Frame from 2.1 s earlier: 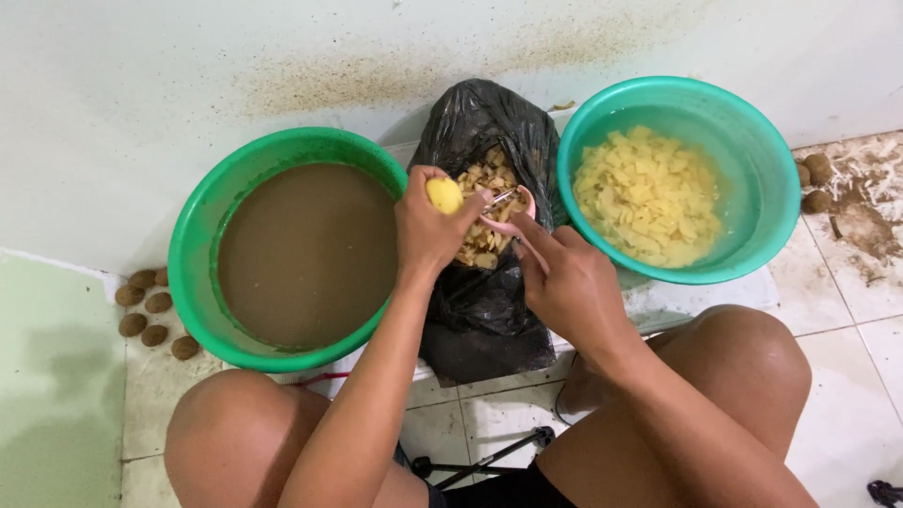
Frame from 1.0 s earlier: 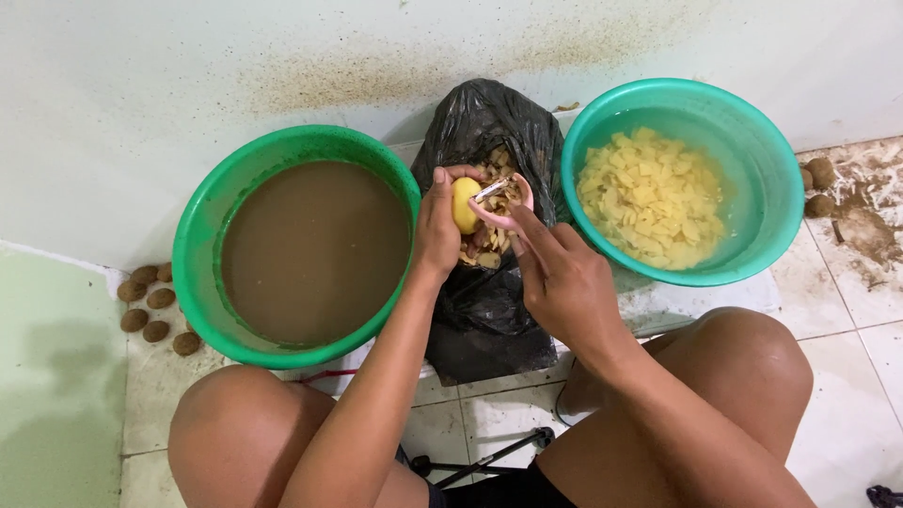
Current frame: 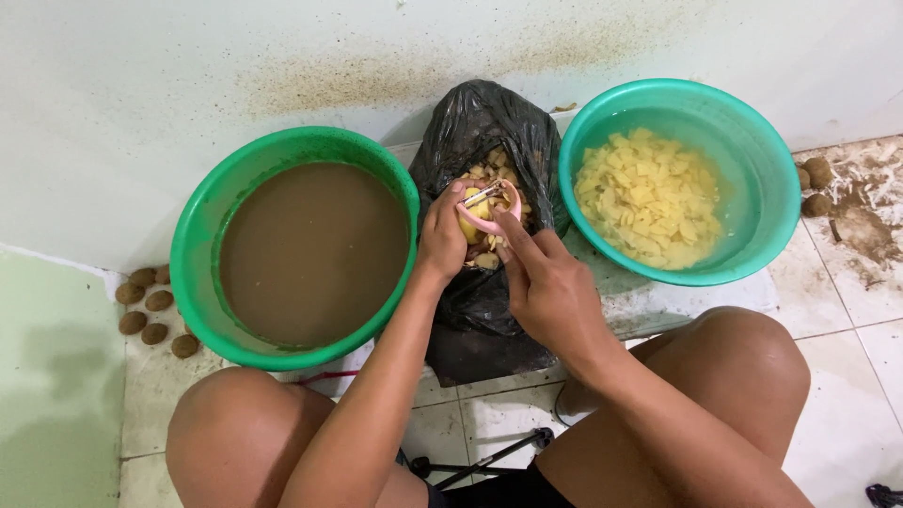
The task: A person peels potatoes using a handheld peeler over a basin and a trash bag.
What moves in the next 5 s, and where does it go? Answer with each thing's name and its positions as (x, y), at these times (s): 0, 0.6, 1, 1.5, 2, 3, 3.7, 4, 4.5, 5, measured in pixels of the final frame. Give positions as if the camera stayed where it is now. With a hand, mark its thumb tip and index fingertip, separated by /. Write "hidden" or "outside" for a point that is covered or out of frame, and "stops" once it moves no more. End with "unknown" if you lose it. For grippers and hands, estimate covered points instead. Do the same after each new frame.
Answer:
peeled yellow potato: (473, 212) (441, 195) (448, 194) (458, 201) (455, 200) (448, 201) (468, 212) (474, 215) (411, 189) (453, 192)
pink Y-shaped peeler: (501, 222) (516, 216) (517, 227) (517, 229) (515, 230) (529, 213) (505, 221) (502, 223) (509, 224) (514, 221)
left hand: (456, 190)/(486, 188) (425, 168)/(446, 167) (483, 199)/(456, 183) (493, 208)/(465, 190) (483, 209)/(465, 189) (425, 178)/(458, 180) (449, 182)/(479, 186) (454, 184)/(483, 189) (380, 165)/(416, 167) (454, 182)/(455, 159)
right hand: (509, 253)/(497, 209) (525, 245)/(510, 212) (524, 255)/(510, 218) (524, 257)/(514, 222) (525, 258)/(510, 221) (541, 237)/(526, 205) (520, 249)/(502, 212) (514, 251)/(501, 214) (513, 254)/(502, 224) (523, 247)/(508, 215)

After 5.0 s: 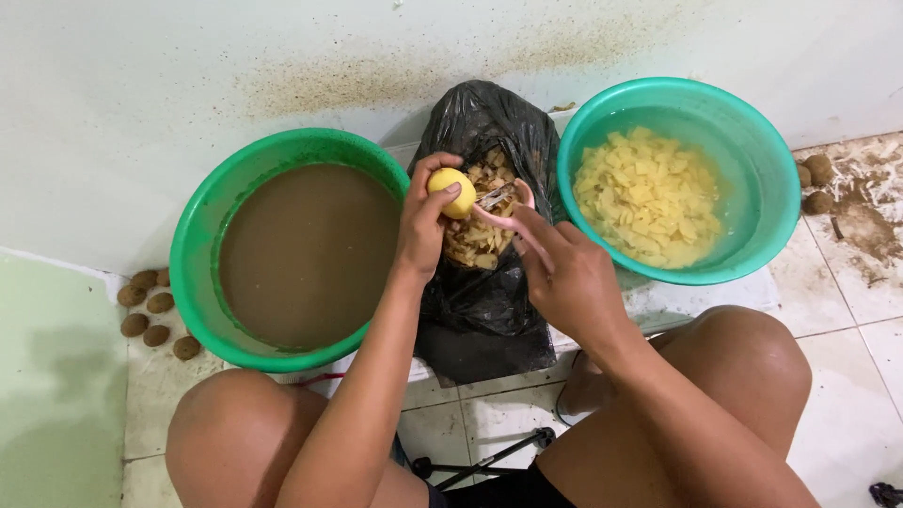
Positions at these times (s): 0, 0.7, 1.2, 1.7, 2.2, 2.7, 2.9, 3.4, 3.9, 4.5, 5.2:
peeled yellow potato: (451, 192) (459, 199) (460, 212) (463, 215) (458, 214) (453, 202) (457, 202) (419, 186) (449, 199) (449, 204) (449, 193)
pink Y-shaped peeler: (514, 220) (493, 232) (497, 225) (492, 225) (488, 228) (490, 228) (495, 229) (507, 223) (512, 224) (502, 237) (538, 212)
left hand: (452, 182)/(454, 159) (442, 178)/(466, 178) (445, 185)/(471, 196) (452, 176)/(480, 200) (445, 187)/(463, 214) (440, 180)/(458, 190) (456, 178)/(472, 196) (404, 153)/(430, 166) (489, 206)/(470, 197) (476, 213)/(476, 198) (472, 191)/(466, 171)
right hand: (522, 246)/(507, 214) (509, 257)/(491, 219) (509, 253)/(493, 215) (506, 254)/(489, 215) (502, 258)/(487, 218) (505, 255)/(492, 213) (509, 256)/(496, 215) (518, 250)/(504, 216) (526, 250)/(510, 214) (518, 259)/(503, 225) (548, 236)/(536, 203)

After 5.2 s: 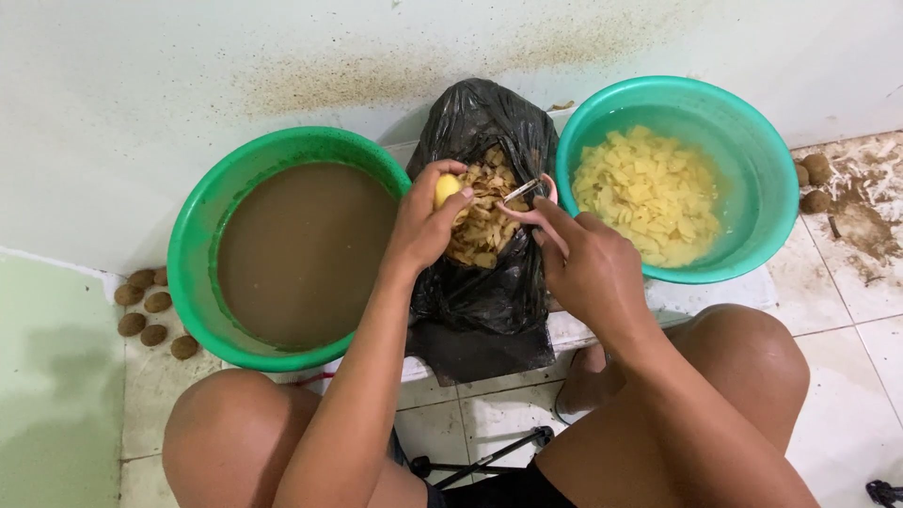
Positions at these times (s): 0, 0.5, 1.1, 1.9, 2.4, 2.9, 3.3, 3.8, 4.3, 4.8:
peeled yellow potato: (449, 193) (471, 219) (467, 214) (459, 201) (468, 211) (428, 183) (469, 206) (401, 184) (453, 194) (467, 206)
pink Y-shaped peeler: (538, 213) (505, 209) (493, 214) (502, 208) (494, 213) (521, 219) (501, 210) (481, 249) (533, 209) (498, 216)
left hand: (472, 192)/(466, 172) (455, 202)/(488, 187) (439, 184)/(473, 186) (443, 183)/(478, 176) (448, 180)/(482, 184) (398, 161)/(436, 160) (453, 181)/(481, 182) (372, 160)/(408, 163) (491, 194)/(473, 178) (444, 176)/(480, 185)
right hand: (548, 237)/(536, 203) (519, 235)/(503, 196) (502, 240)/(490, 202) (513, 234)/(498, 202) (506, 237)/(491, 198) (532, 243)/(518, 215) (516, 229)/(498, 195) (496, 270)/(479, 246) (539, 235)/(526, 205) (511, 244)/(491, 205)

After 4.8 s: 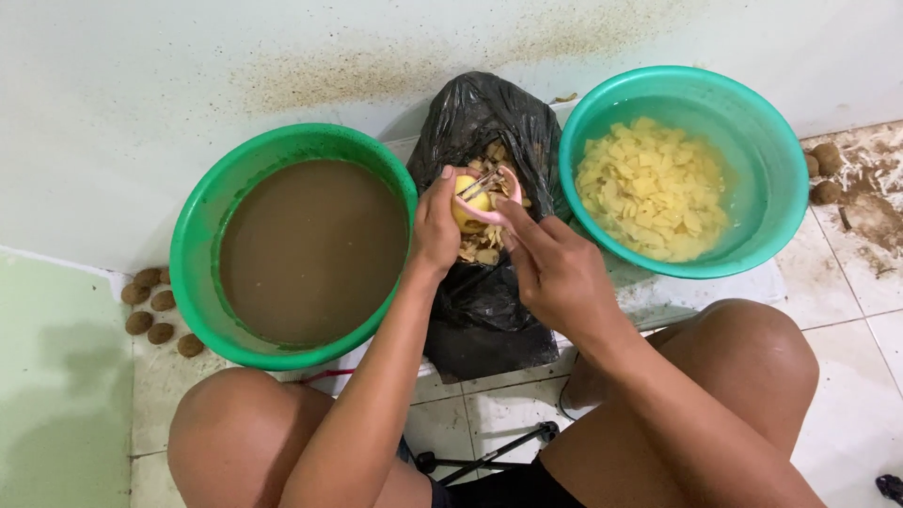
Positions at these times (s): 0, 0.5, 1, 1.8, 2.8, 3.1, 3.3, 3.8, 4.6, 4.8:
peeled yellow potato: (470, 202) (451, 186) (467, 212) (458, 194) (444, 190) (469, 201) (441, 188) (453, 192) (469, 208) (470, 210)
pink Y-shaped peeler: (501, 212) (524, 215) (493, 209) (509, 208) (507, 208) (494, 207) (481, 221) (507, 205) (502, 201) (498, 204)
left hand: (446, 171)/(483, 180) (415, 158)/(453, 158) (441, 174)/(479, 192) (436, 167)/(473, 168) (417, 161)/(451, 164) (441, 172)/(473, 174) (412, 168)/(443, 166) (426, 160)/(443, 169) (455, 173)/(490, 172) (453, 184)/(481, 180)
right hand: (515, 240)/(493, 201) (531, 239)/(520, 208) (505, 231)/(487, 196) (520, 233)/(503, 206) (516, 232)/(503, 200) (506, 228)/(489, 195) (490, 244)/(474, 216) (518, 233)/(509, 191) (518, 221)/(506, 186) (512, 224)/(501, 189)

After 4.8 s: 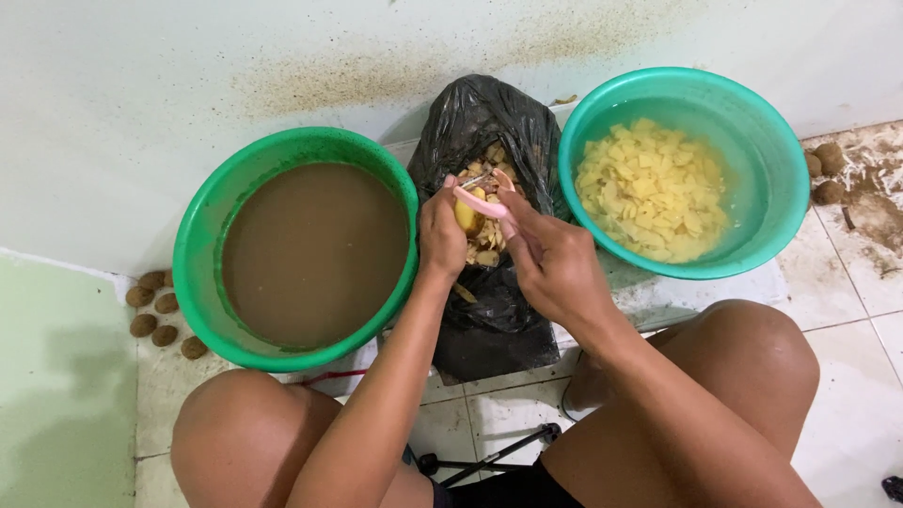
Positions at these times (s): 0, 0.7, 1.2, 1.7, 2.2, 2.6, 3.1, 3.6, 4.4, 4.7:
peeled yellow potato: (470, 212) (464, 212) (458, 205) (451, 192) (460, 207) (467, 207) (430, 188) (468, 205) (450, 191) (460, 201)
pink Y-shaped peeler: (497, 206) (488, 218) (488, 220) (515, 206) (530, 200) (502, 200) (504, 210) (495, 207) (503, 201) (487, 204)
left hand: (452, 187)/(480, 182) (443, 186)/(477, 192) (433, 184)/(468, 192) (427, 166)/(459, 175) (440, 180)/(470, 192) (443, 180)/(473, 190) (403, 159)/(445, 172) (443, 177)/(474, 182) (430, 166)/(457, 168) (435, 171)/(470, 177)
right hand: (511, 226)/(500, 191) (502, 238)/(489, 201) (503, 245)/(487, 207) (525, 233)/(514, 202) (543, 227)/(530, 178) (513, 224)/(499, 197) (518, 234)/(503, 208) (508, 236)/(491, 199) (521, 228)/(502, 197) (498, 228)/(483, 193)

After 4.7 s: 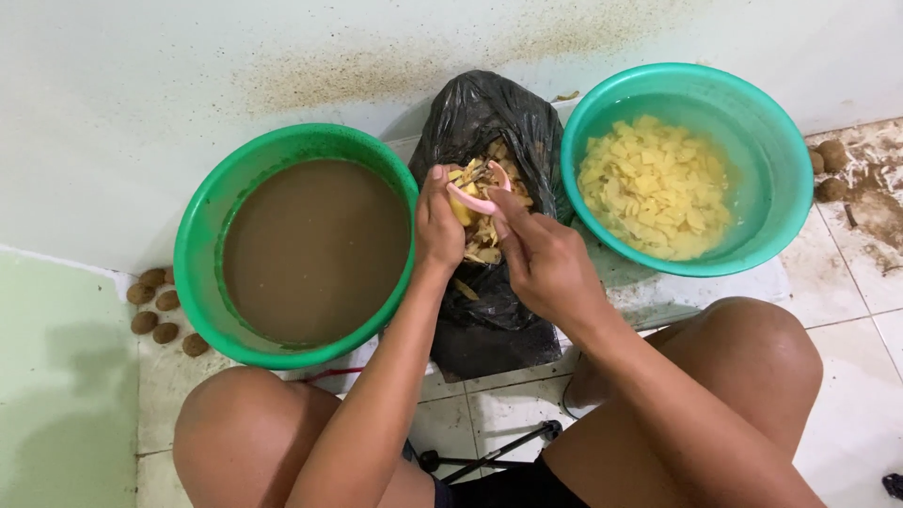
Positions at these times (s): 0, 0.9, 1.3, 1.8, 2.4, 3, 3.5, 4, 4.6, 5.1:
peeled yellow potato: (463, 200) (468, 202) (451, 188) (466, 201) (415, 174) (453, 190) (412, 177) (449, 185) (462, 194) (441, 185)
pink Y-shaped peeler: (491, 203) (496, 203) (489, 217) (496, 212) (502, 223) (507, 195) (482, 230) (518, 197) (484, 203) (512, 199)
left hand: (438, 170)/(473, 176) (444, 173)/(475, 179) (429, 170)/(460, 175) (452, 175)/(461, 168) (390, 150)/(424, 163) (438, 164)/(456, 179) (385, 158)/(412, 159) (422, 163)/(459, 155) (436, 170)/(473, 169) (432, 150)/(447, 161)
right hand: (502, 228)/(486, 192) (506, 228)/(494, 199) (506, 243)/(490, 206) (511, 233)/(497, 194) (528, 250)/(512, 219) (519, 229)/(508, 188) (500, 251)/(477, 219) (530, 215)/(524, 173) (500, 226)/(483, 193) (519, 229)/(505, 191)

